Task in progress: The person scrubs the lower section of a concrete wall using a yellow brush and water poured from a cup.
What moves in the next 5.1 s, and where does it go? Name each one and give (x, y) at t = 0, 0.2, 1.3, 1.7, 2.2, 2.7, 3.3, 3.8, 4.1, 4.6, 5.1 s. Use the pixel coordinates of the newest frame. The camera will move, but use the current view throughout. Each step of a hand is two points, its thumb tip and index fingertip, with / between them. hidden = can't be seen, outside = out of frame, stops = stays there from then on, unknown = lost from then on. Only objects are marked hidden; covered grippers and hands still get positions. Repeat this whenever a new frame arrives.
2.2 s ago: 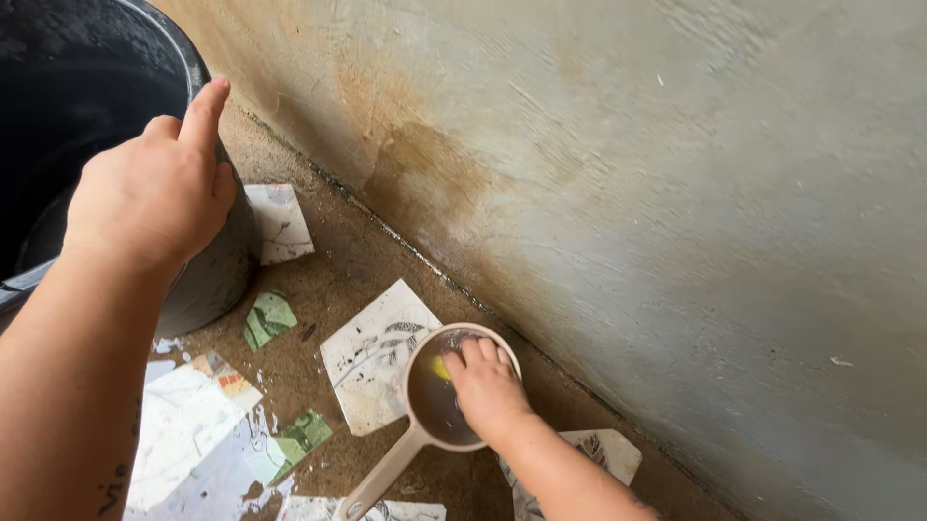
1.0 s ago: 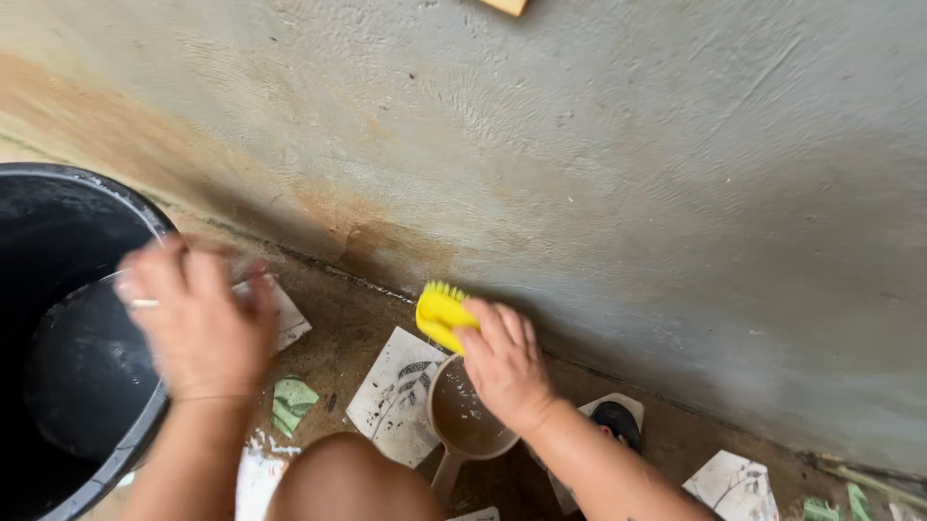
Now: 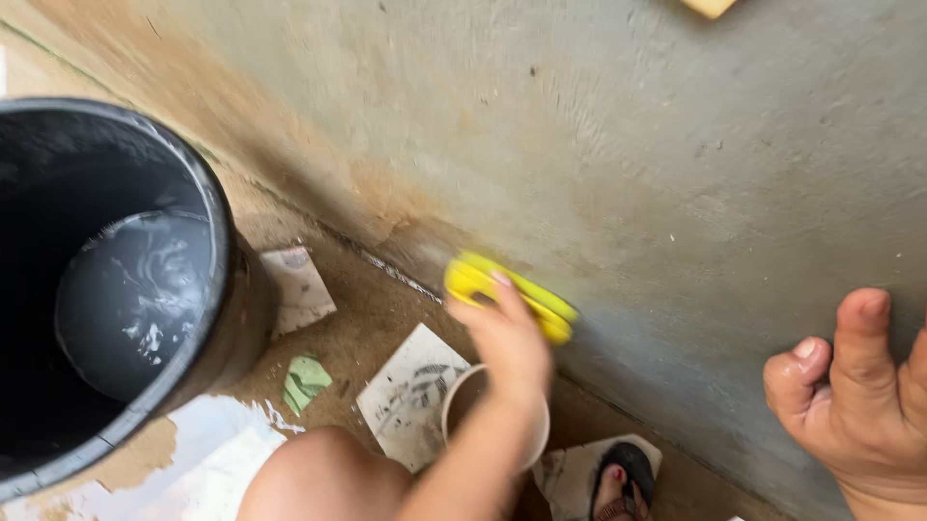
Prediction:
yellow scrub brush: (510, 298) (433, 241) (516, 280) (418, 218) (476, 211) (495, 147) (625, 289) (588, 229) (420, 129) (520, 87) (635, 215)
left hand: (498, 279)/(470, 276) (433, 227)/(402, 234) (512, 264)/(447, 260) (425, 209)/(381, 215) (503, 210)/(439, 207) (560, 189)/(470, 155) (651, 291)/(565, 242) (637, 255)/(567, 210) (506, 153)/(435, 133) (631, 165)/(530, 115) (657, 250)/(586, 192)

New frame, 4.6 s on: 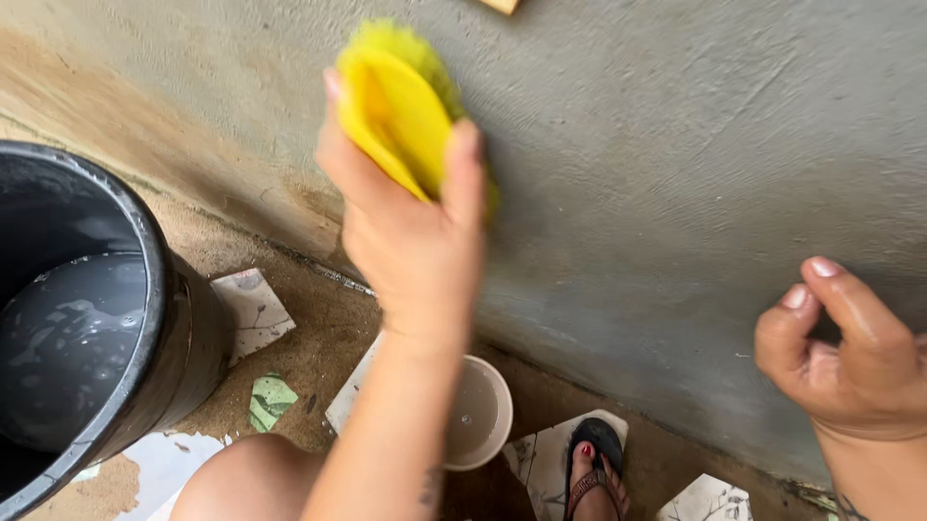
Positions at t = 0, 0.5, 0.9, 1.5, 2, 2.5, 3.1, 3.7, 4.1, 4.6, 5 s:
yellow scrub brush: (410, 123) (543, 230) (567, 256) (469, 392) (611, 258) (491, 179) (358, 229) (342, 220) (284, 219) (274, 204) (228, 164)
left hand: (521, 186)/(424, 147) (572, 261)/(492, 212) (584, 296)/(532, 245) (494, 416)/(472, 409) (647, 282)/(568, 253) (488, 183)/(441, 188) (347, 193)/(325, 207) (316, 187)/(297, 203) (250, 175)/(241, 194) (244, 151)/(226, 180) (214, 102)/(180, 124)
right hand: (812, 300)/(824, 278) (796, 294)/(817, 264) (780, 287)/(803, 250) (764, 307)/(791, 269) (766, 323)/(789, 288) (762, 323)/(777, 288) (805, 331)/(829, 301) (798, 335)/(797, 332) (797, 340)/(781, 347) (805, 329)/(793, 340) (807, 324)/(798, 337)

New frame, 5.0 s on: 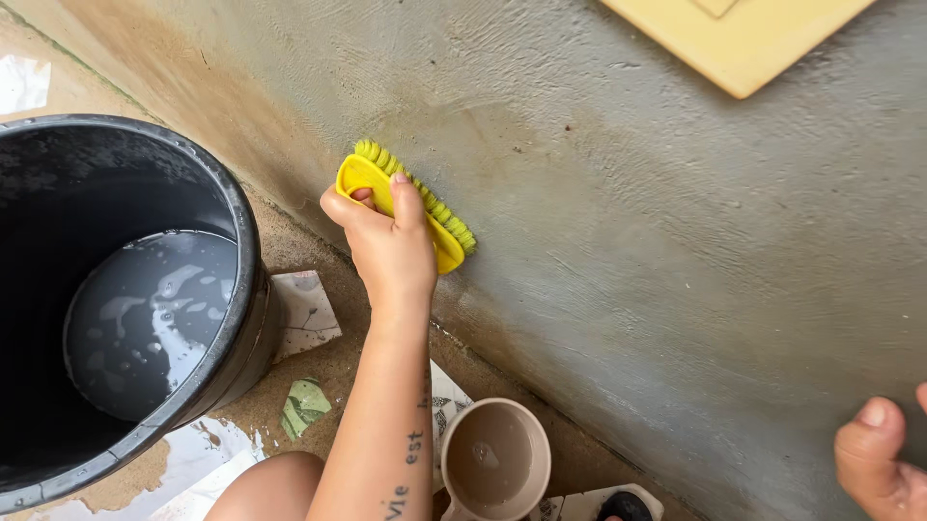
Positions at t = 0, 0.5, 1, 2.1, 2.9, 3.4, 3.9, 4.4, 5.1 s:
yellow scrub brush: (406, 207) (418, 175) (441, 81) (461, 269) (396, 237) (376, 215) (426, 262) (516, 351) (430, 248)
left hand: (412, 157)/(371, 167) (435, 133)/(379, 145) (491, 81)/(401, 82) (451, 224)/(401, 230) (381, 213)/(365, 225) (363, 182)/(340, 190) (418, 230)/(395, 242) (504, 320)/(486, 334) (404, 233)/(400, 252)
right hand: (869, 418)/(858, 429) (878, 408)/(868, 422) (875, 400)/(866, 412) (876, 390)/(866, 397) (913, 399)/(900, 403) (899, 401)/(887, 403) (891, 403)/(881, 403) (883, 408)/(871, 406) (881, 410)/(869, 404)

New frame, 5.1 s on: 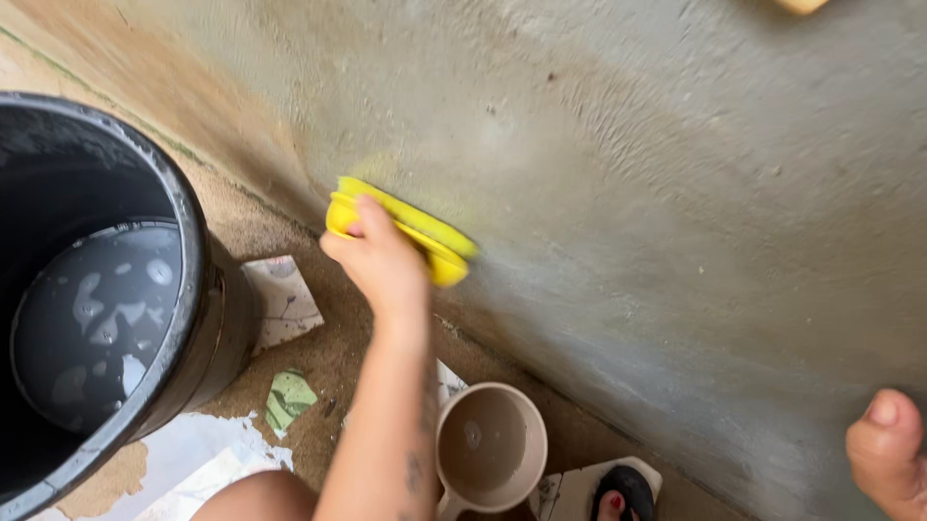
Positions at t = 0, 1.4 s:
yellow scrub brush: (401, 232) (531, 349)
left hand: (371, 216)/(368, 236) (498, 312)/(477, 314)
right hand: (865, 394)/(854, 389) (867, 380)/(858, 369)

